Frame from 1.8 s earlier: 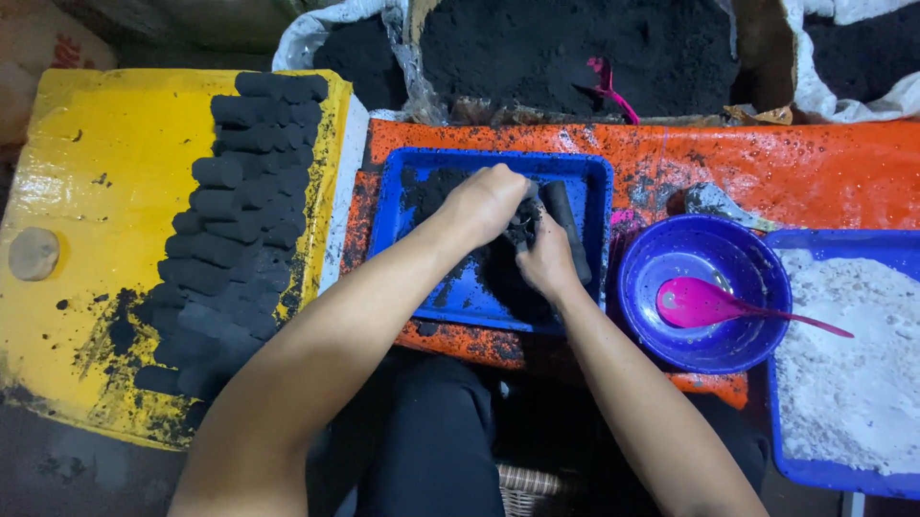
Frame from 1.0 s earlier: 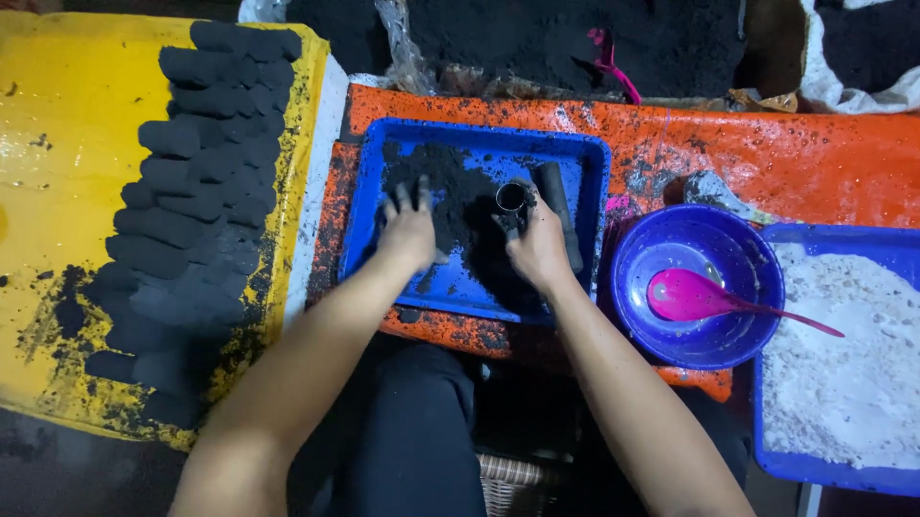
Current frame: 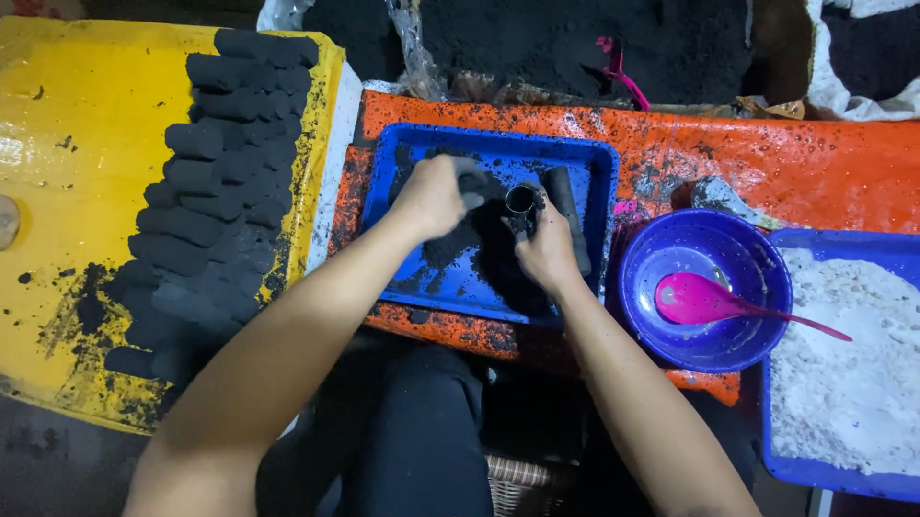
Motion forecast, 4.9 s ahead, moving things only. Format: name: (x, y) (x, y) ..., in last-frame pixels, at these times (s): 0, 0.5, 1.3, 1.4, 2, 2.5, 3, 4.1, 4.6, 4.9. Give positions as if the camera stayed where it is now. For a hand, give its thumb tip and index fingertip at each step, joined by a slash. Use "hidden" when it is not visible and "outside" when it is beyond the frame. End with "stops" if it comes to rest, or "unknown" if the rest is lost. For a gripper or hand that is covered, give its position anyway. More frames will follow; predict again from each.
left hand: (477, 201)/(484, 177) (504, 193)/(527, 175) (469, 238)/(470, 162) (492, 249)/(464, 154) (443, 235)/(451, 222) (513, 201)/(522, 183) (516, 193)/(524, 182) (461, 228)/(465, 211) (503, 204)/(508, 176) (517, 201)/(520, 178)

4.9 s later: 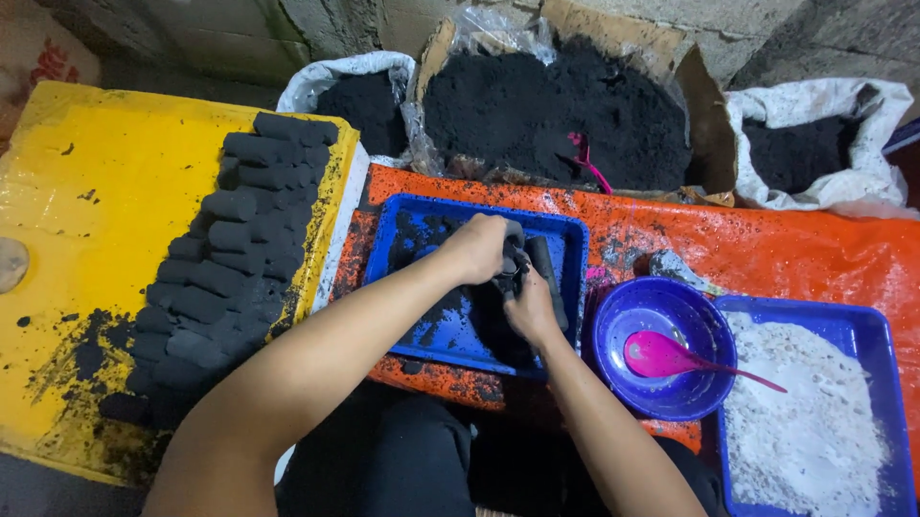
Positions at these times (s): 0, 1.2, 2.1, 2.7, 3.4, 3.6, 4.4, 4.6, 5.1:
left hand: (506, 264)/(509, 245) (453, 283)/(457, 280) (480, 280)/(481, 232) (488, 293)/(488, 275) (485, 263)/(498, 243) (495, 265)/(509, 247) (499, 270)/(494, 248) (503, 269)/(517, 242) (504, 275)/(510, 252)
right hand: (505, 275)/(504, 265) (503, 280)/(505, 262) (499, 278)/(505, 260) (500, 273)/(502, 256) (500, 275)/(504, 254) (504, 278)/(504, 259) (504, 272)/(502, 261) (506, 284)/(505, 259) (529, 298)/(518, 252)

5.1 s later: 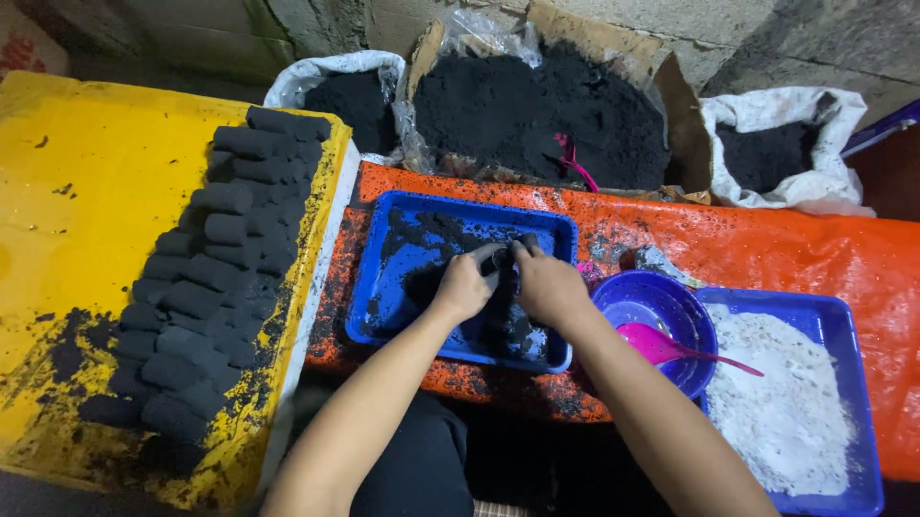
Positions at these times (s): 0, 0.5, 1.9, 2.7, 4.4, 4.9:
black cylindrical plunger rod: (529, 247) (529, 247) (545, 252) (496, 272) (501, 270) (505, 263)
left hand: (502, 269)/(507, 247) (497, 270)/(501, 255) (510, 286)/(514, 276) (517, 286)/(517, 282) (532, 277)/(521, 262) (546, 279)/(537, 265)
right hand: (526, 291)/(514, 247) (521, 261)/(523, 253) (565, 288)/(576, 270) (541, 274)/(540, 262) (505, 243)/(513, 250) (501, 237)/(505, 243)

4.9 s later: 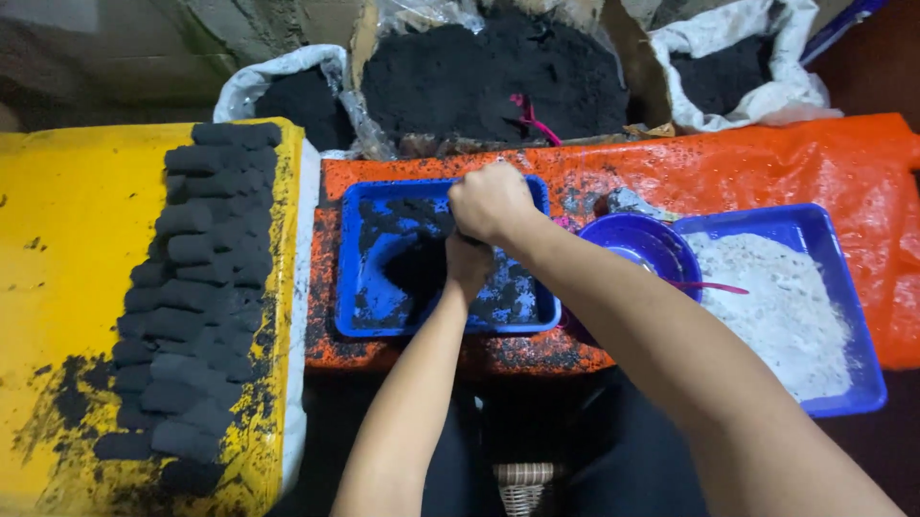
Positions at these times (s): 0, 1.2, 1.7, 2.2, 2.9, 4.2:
black cylindrical plunger rod: (469, 230) (451, 217) (454, 210) (457, 221) stops
left hand: (518, 239)/(508, 227) (498, 229)/(488, 219) (519, 253)/(509, 243) (494, 240)/(486, 231) (492, 243)/(485, 234) (504, 265)/(498, 258)
right hand: (466, 207)/(472, 211) (455, 213)/(461, 204) (465, 192)/(466, 193) (453, 209)/(462, 206) (450, 196)/(444, 214) (456, 199)/(453, 223)

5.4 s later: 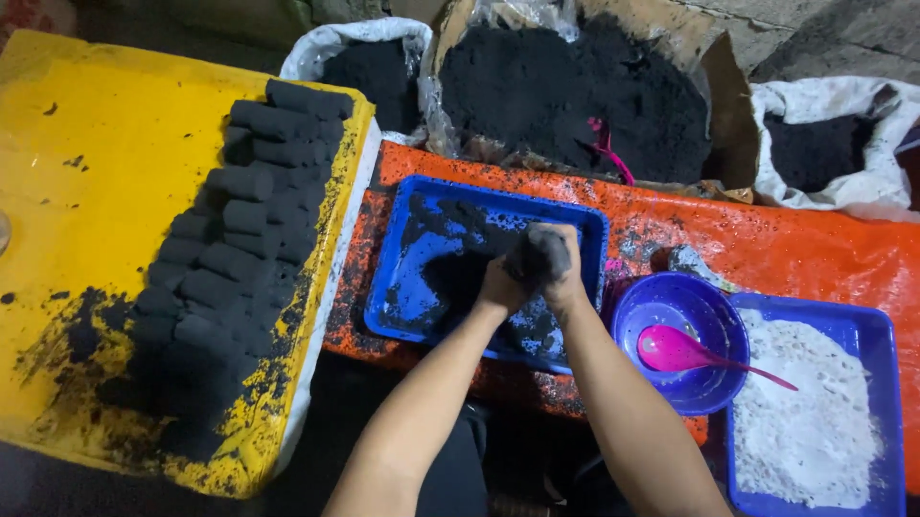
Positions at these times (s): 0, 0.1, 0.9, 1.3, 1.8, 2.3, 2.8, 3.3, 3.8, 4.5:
left hand: (542, 273)/(538, 268) (547, 274)/(543, 269) (539, 274)/(532, 276) (527, 261)/(535, 261) (544, 256)/(546, 270) (553, 297)/(542, 289) (543, 276)/(536, 273) (534, 270)/(532, 271) (542, 278)/(543, 283) (533, 256)/(539, 259)
right hand: (528, 235)/(527, 253) (529, 233)/(526, 254) (525, 227)/(526, 252) (536, 228)/(527, 251) (558, 222)/(547, 234) (528, 219)/(521, 243) (537, 221)/(538, 237) (526, 229)/(524, 251) (539, 230)/(529, 256) (509, 247)/(526, 247)

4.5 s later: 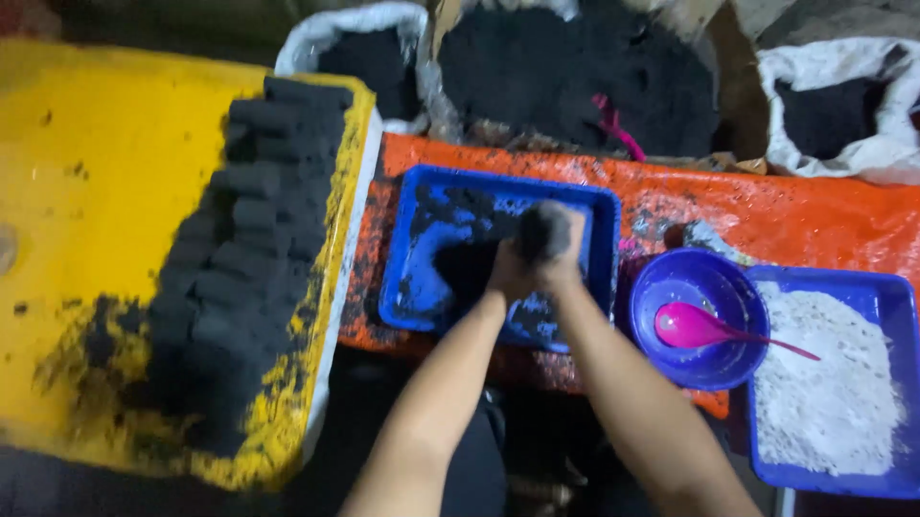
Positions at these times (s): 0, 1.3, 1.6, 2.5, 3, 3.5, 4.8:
left hand: (542, 238)/(548, 241) (532, 260)/(528, 250) (515, 236)/(524, 234) (489, 236)/(501, 234) (499, 246)/(509, 245) (502, 226)/(511, 225) (524, 250)/(529, 249)
right hand: (519, 230)/(536, 229) (530, 201)/(520, 219) (509, 200)/(510, 224) (511, 200)/(522, 244) (559, 206)/(530, 246) (517, 209)/(529, 244) (568, 209)/(538, 242)

